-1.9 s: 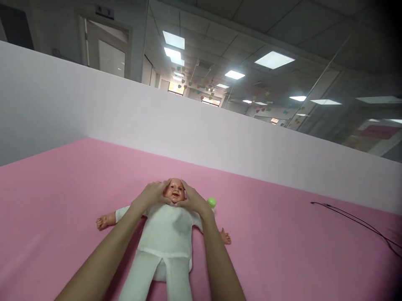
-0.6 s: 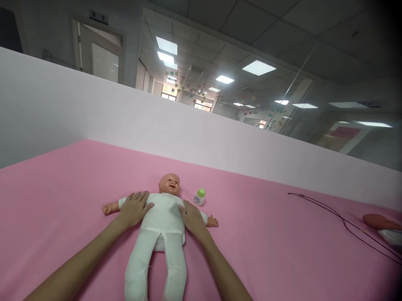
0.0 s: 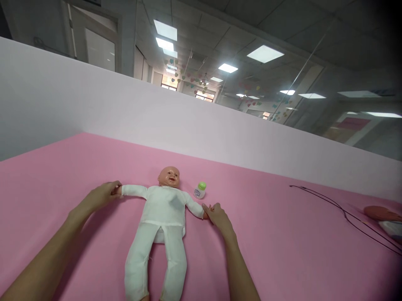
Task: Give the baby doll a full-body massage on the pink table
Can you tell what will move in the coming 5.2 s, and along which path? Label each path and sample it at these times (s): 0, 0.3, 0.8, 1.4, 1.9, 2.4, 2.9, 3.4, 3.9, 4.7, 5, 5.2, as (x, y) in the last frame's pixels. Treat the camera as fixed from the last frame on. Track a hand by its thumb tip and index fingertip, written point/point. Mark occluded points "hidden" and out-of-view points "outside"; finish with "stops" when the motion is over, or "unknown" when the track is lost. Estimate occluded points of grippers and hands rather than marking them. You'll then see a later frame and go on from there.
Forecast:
left hand: (122, 196)/(119, 193) (132, 181)/(128, 181) (144, 190)/(140, 184) (137, 186)/(136, 185) (150, 201)/(157, 199) (135, 185)/(133, 186) (151, 202)/(159, 202) (140, 188)/(140, 185) (143, 190)/(143, 186) (147, 193)/(147, 187) (144, 190)/(143, 186) (152, 203)/(156, 197)
right hand: (204, 203)/(210, 211) (202, 195)/(205, 201) (193, 200)/(197, 191) (197, 198)/(199, 197) (183, 212)/(179, 205) (200, 197)/(202, 194) (183, 215)/(175, 208) (192, 201)/(195, 195) (190, 201)/(192, 197) (188, 203)/(191, 197) (190, 203)/(194, 196) (180, 214)/(181, 208)

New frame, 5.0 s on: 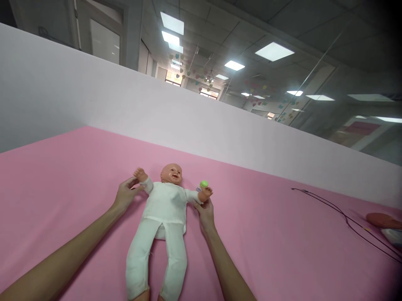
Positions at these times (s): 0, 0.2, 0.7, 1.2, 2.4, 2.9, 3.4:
left hand: (146, 186)/(145, 181) (154, 199)/(158, 193) (143, 182)/(139, 179) (145, 184)/(136, 171) (202, 173)/(208, 182) unknown
right hand: (192, 201)/(196, 194) (181, 212)/(182, 206) (199, 196)/(201, 193) (194, 200)/(197, 194) (204, 192)/(203, 179) (201, 186)/(202, 176) (175, 191)/(182, 172)

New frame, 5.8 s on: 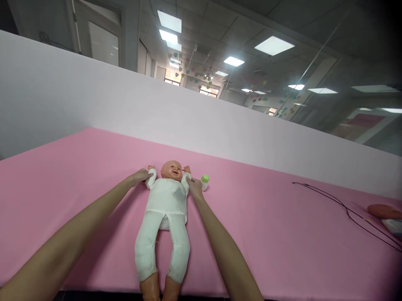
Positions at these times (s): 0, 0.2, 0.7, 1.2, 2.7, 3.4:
right hand: (185, 175)/(189, 183) (187, 180)/(189, 184) (190, 189)/(190, 190) (191, 195)/(189, 192) (187, 180)/(191, 188) (189, 186)/(191, 190)

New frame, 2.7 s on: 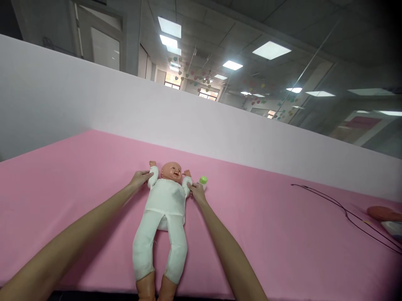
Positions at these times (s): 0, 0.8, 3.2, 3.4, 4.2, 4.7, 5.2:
left hand: (157, 174)/(155, 175) (151, 182)/(151, 177) (191, 173)/(209, 179) (188, 175)/(198, 178) (171, 195)/(166, 183) (173, 199)/(169, 187) (170, 203)/(168, 191)
right hand: (186, 181)/(190, 189) (188, 187)/(190, 191) (190, 183)/(194, 171) (184, 182)/(188, 170) (168, 196)/(172, 184) (168, 199)/(171, 187) (166, 204)/(167, 191)

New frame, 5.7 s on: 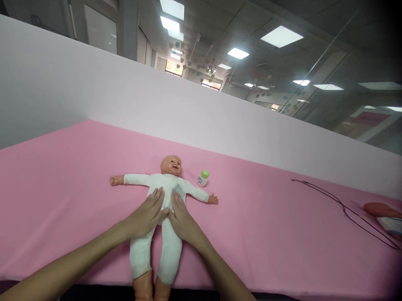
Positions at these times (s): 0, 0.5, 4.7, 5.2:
left hand: (167, 209)/(166, 192) (158, 212)/(156, 194) unknown
right hand: (168, 207)/(172, 192) (173, 210)/(177, 196) (214, 186)/(213, 193) (182, 193)/(181, 195)

